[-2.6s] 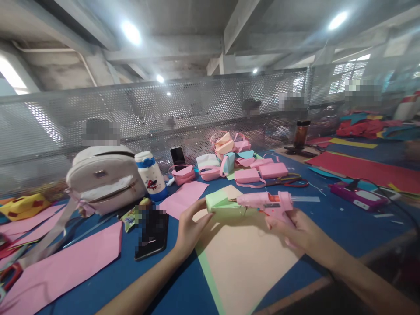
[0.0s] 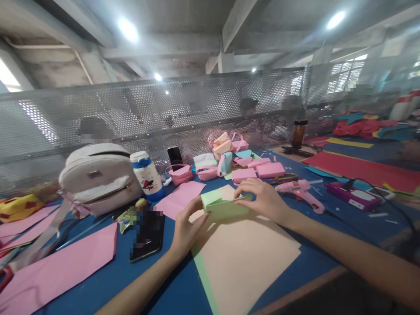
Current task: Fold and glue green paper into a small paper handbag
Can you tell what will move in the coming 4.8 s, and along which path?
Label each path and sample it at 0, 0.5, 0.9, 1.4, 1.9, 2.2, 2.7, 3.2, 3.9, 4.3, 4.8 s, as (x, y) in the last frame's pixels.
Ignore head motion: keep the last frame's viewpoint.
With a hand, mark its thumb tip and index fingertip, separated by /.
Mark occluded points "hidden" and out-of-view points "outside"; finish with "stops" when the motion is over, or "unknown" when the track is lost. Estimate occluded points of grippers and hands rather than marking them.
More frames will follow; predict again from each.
folded green paper box: (225, 205) (228, 206) (227, 207) (227, 208) (226, 209) (225, 209) (225, 208) (225, 211) stops
left hand: (209, 211)/(206, 196) (211, 214)/(209, 195) (212, 215)/(211, 200) (212, 217)/(211, 204) (211, 216)/(211, 204) (210, 216)/(211, 204) (211, 217)/(212, 204) (214, 217)/(214, 205) (215, 219)/(215, 207) stops
right hand: (236, 201)/(237, 201) (235, 199)/(238, 202) (237, 200)/(240, 204) (237, 204)/(240, 209) (237, 206)/(240, 209) (237, 206)/(239, 210) (237, 206)/(240, 209) (236, 208)/(239, 210) (238, 206)/(233, 214) (239, 204)/(232, 213) (239, 211)/(227, 216)

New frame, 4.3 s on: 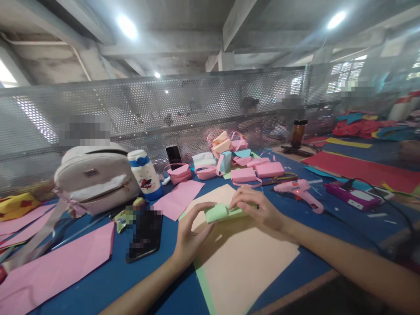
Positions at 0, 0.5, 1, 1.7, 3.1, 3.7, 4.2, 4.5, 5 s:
left hand: (214, 219)/(214, 207) (215, 219)/(214, 207) (215, 219)/(215, 208) (216, 220)/(218, 211) (221, 225)/(218, 205) (222, 226)/(219, 206) (220, 223)/(218, 205) stops
right hand: (237, 204)/(231, 212) (238, 211)/(225, 215) (241, 214)/(226, 218) (232, 215)/(230, 212) (232, 211)/(230, 214) (229, 217)/(229, 218) (231, 213)/(230, 215) (237, 205)/(234, 207) (230, 215)/(228, 213)

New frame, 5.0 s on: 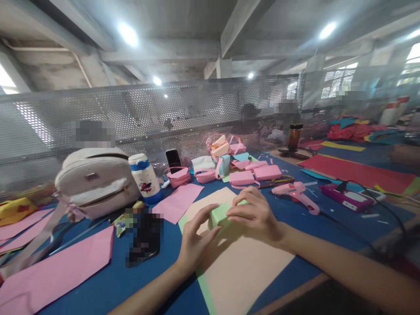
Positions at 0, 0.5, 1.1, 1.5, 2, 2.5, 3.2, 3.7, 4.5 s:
left hand: (220, 225)/(217, 207) (218, 224)/(214, 206) (212, 218)/(207, 202) (212, 217)/(207, 201) (213, 220)/(209, 203) (216, 222)/(213, 204) (217, 222)/(214, 206) (212, 215)/(207, 200) (215, 220)/(212, 203)
right hand: (230, 216)/(227, 215) (222, 218)/(220, 217) (222, 203)/(221, 203) (226, 201)/(223, 200) (222, 206)/(222, 208) (220, 216)/(217, 215) (219, 221)/(215, 222) (224, 203)/(222, 205) (224, 206)/(222, 209)

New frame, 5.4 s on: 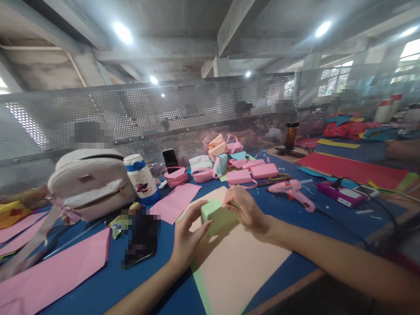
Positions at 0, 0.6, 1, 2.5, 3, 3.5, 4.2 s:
right hand: (225, 205)/(225, 210) (223, 207)/(225, 206) (222, 207)/(223, 207) (222, 198)/(222, 201) (218, 198)/(221, 202) (220, 196)/(220, 202) (222, 194)/(220, 197)

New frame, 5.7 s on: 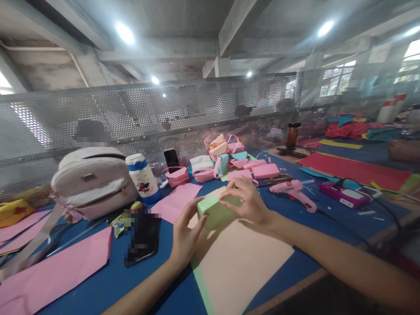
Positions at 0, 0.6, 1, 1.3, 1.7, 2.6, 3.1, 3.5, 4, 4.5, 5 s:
folded green paper box: (218, 208) (218, 208) (219, 208) (218, 208) (218, 208) (210, 214) (210, 214) (211, 213) (211, 211) (209, 209) (213, 210)
left hand: (206, 213)/(203, 199) (207, 214)/(204, 200) (207, 214)/(204, 199) (206, 214)/(204, 199) (207, 214)/(204, 199) (211, 217)/(213, 218) (212, 216)/(213, 220) (211, 216)/(213, 221) (207, 216)/(210, 218) (206, 213)/(201, 198) (208, 217)/(207, 202)
right hand: (220, 200)/(220, 200) (220, 198)/(223, 200) (222, 193)/(224, 198) (221, 193)/(223, 197) (220, 197)/(221, 199) (216, 213)/(218, 215) (216, 211)/(218, 215) (216, 211)/(218, 215) (220, 197)/(224, 204) stops

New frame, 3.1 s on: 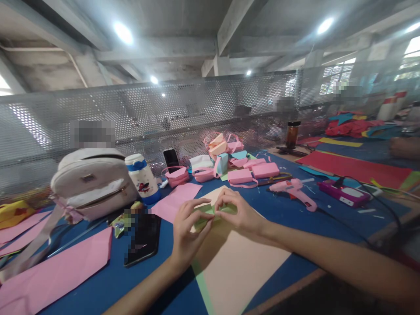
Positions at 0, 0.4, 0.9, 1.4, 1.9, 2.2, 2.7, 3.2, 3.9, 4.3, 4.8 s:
left hand: (212, 216)/(212, 220) (211, 216)/(213, 221) (207, 215)/(210, 218) (206, 213)/(201, 198) (207, 217)/(207, 202) (207, 219)/(209, 204) stops
right hand: (215, 211)/(217, 215) (215, 211)/(218, 215) (219, 197)/(223, 203) (219, 195)/(219, 203) (218, 197)/(220, 202) (214, 205)/(216, 208) (221, 196)/(224, 201) (219, 197)/(220, 202) (214, 209)/(220, 211) (218, 199)/(224, 206) (221, 195)/(224, 200)

